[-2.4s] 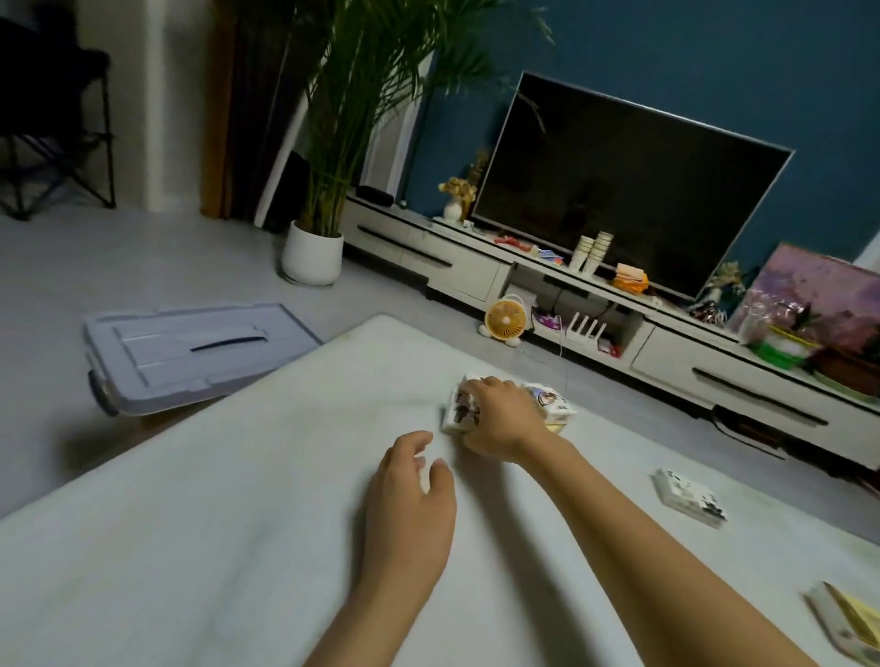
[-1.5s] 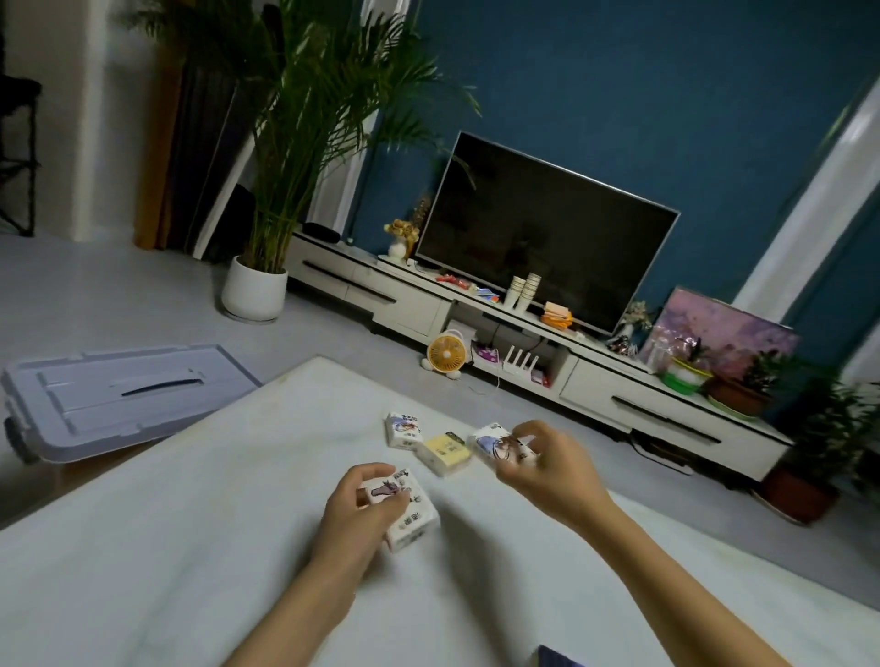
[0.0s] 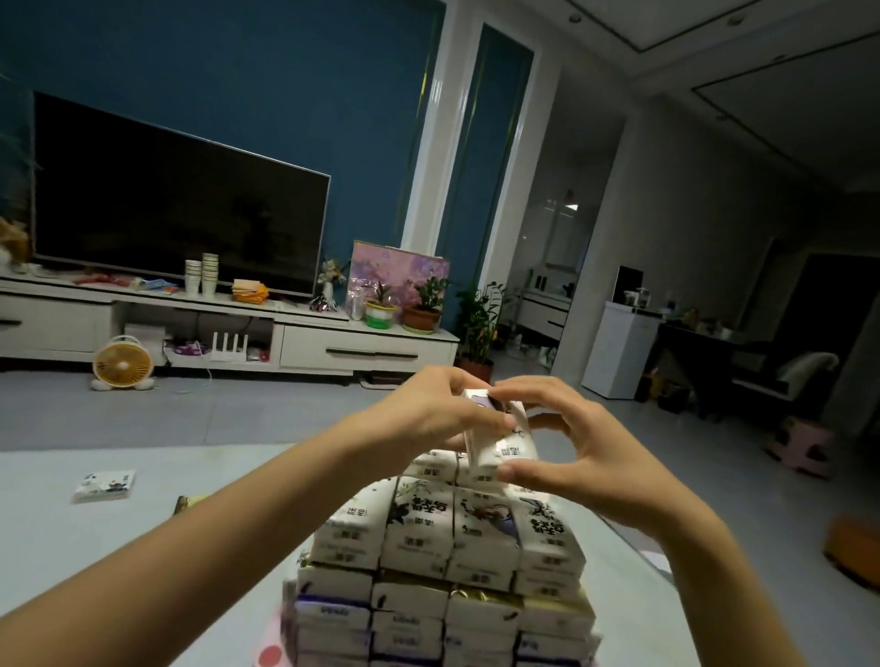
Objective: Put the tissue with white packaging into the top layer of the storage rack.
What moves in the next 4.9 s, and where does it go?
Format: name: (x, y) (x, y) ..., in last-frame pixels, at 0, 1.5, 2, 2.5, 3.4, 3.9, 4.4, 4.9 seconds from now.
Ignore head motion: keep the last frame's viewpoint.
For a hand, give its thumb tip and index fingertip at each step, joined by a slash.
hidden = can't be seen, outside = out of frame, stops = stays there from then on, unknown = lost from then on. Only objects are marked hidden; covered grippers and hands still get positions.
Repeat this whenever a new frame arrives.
white tissue pack with dark figure print: (498, 432) (526, 464) stops
white tissue pack with red and blue swirl print: outside outside outside outside outside outside (336, 491) (349, 487)
white tissue pack with floral print: (104, 485) (104, 485) (104, 485) (104, 485) (80, 494) outside (444, 505) (417, 495)
left hand: (516, 426)/(505, 400) (188, 481)/(208, 501) outside outside outside outside (349, 542)/(361, 443) (327, 557)/(341, 413)
right hand: (491, 474)/(480, 391) (304, 537)/(295, 503) outside outside (68, 509)/(97, 494) outside/(2, 577) (419, 520)/(464, 490) (427, 519)/(425, 506)

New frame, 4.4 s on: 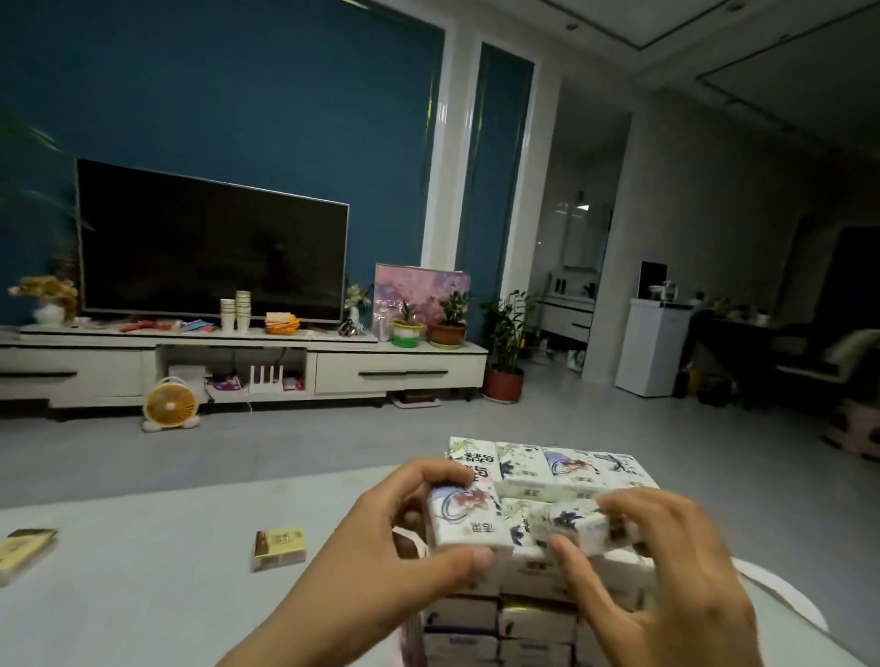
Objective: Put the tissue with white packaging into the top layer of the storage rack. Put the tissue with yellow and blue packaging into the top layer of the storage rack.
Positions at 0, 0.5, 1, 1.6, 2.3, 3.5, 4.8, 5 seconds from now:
white tissue pack with red and blue swirl print: (467, 517) (481, 512) (485, 508) (483, 506) (475, 506) stops
white tissue pack with floral print: (577, 524) (542, 518) stops
yellow tissue pack: (279, 547) (279, 547) (279, 547) (279, 547) (279, 547) (268, 542) outside outside
left hand: (504, 569)/(486, 468) (490, 585)/(456, 439) (509, 570)/(498, 490) (515, 552)/(490, 485) (391, 598)/(393, 539) outside outside outside
right hand: (556, 541)/(585, 507) (564, 539)/(540, 525) (563, 527)/(542, 515) (558, 526)/(544, 511) (547, 570)/(525, 555) (246, 586)/(267, 523) outside/(21, 553) outside/(35, 512)

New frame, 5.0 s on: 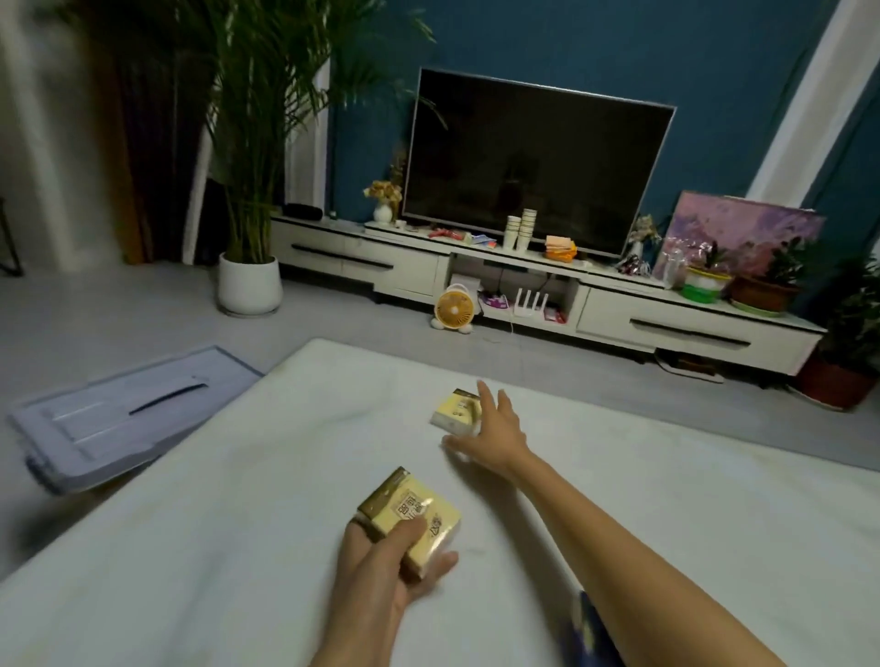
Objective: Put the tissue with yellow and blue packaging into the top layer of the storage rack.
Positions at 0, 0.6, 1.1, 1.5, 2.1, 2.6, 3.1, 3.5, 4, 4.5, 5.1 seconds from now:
yellow tissue pack: (410, 518) (599, 504) hidden hidden hidden hidden hidden hidden hidden hidden hidden
yellow tissue pack: (458, 411) (830, 624) hidden hidden hidden hidden hidden hidden hidden hidden hidden
left hand: (422, 525)/(402, 493) outside/(627, 480) unknown
right hand: (442, 434)/(479, 381) outside/(818, 567) unknown

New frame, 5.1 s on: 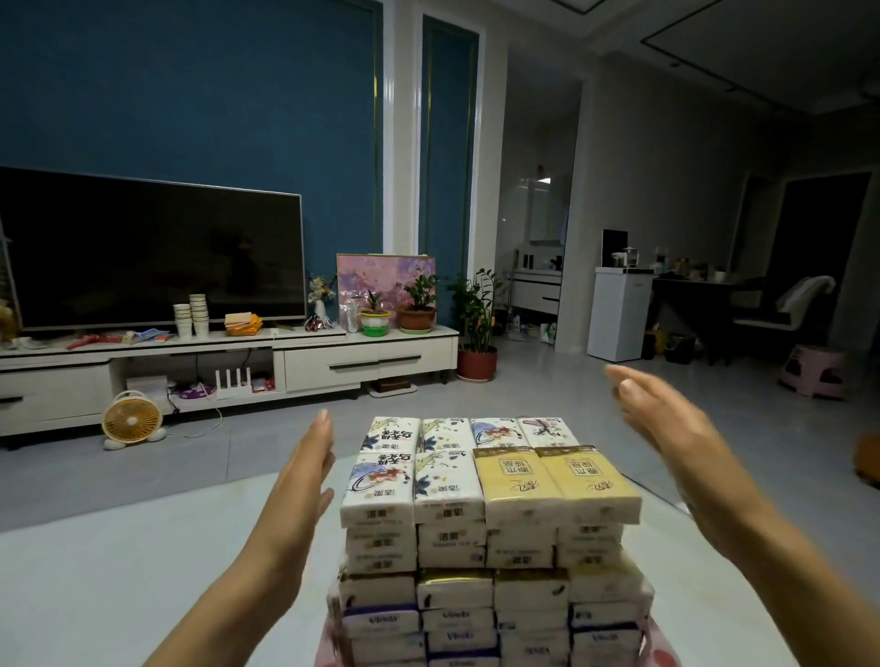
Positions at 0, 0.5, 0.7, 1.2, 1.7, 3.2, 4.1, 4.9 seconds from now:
blue tissue pack: hidden hidden hidden outside outside (153, 474) (451, 414) (429, 452)
blue tissue pack: hidden hidden hidden outside outside (399, 394) hidden (414, 397)
left hand: (344, 404)/(342, 402) (364, 410)/(403, 436) (364, 410)/(409, 437) outside/(144, 640) outside (98, 463)/(240, 466) (402, 357)/(478, 443) (359, 387)/(398, 430)
right hand: (607, 382)/(587, 360) (570, 409)/(533, 445) (571, 407)/(525, 429) outside outside (360, 408)/(431, 380) (511, 490)/(467, 356) (509, 396)/(507, 367)

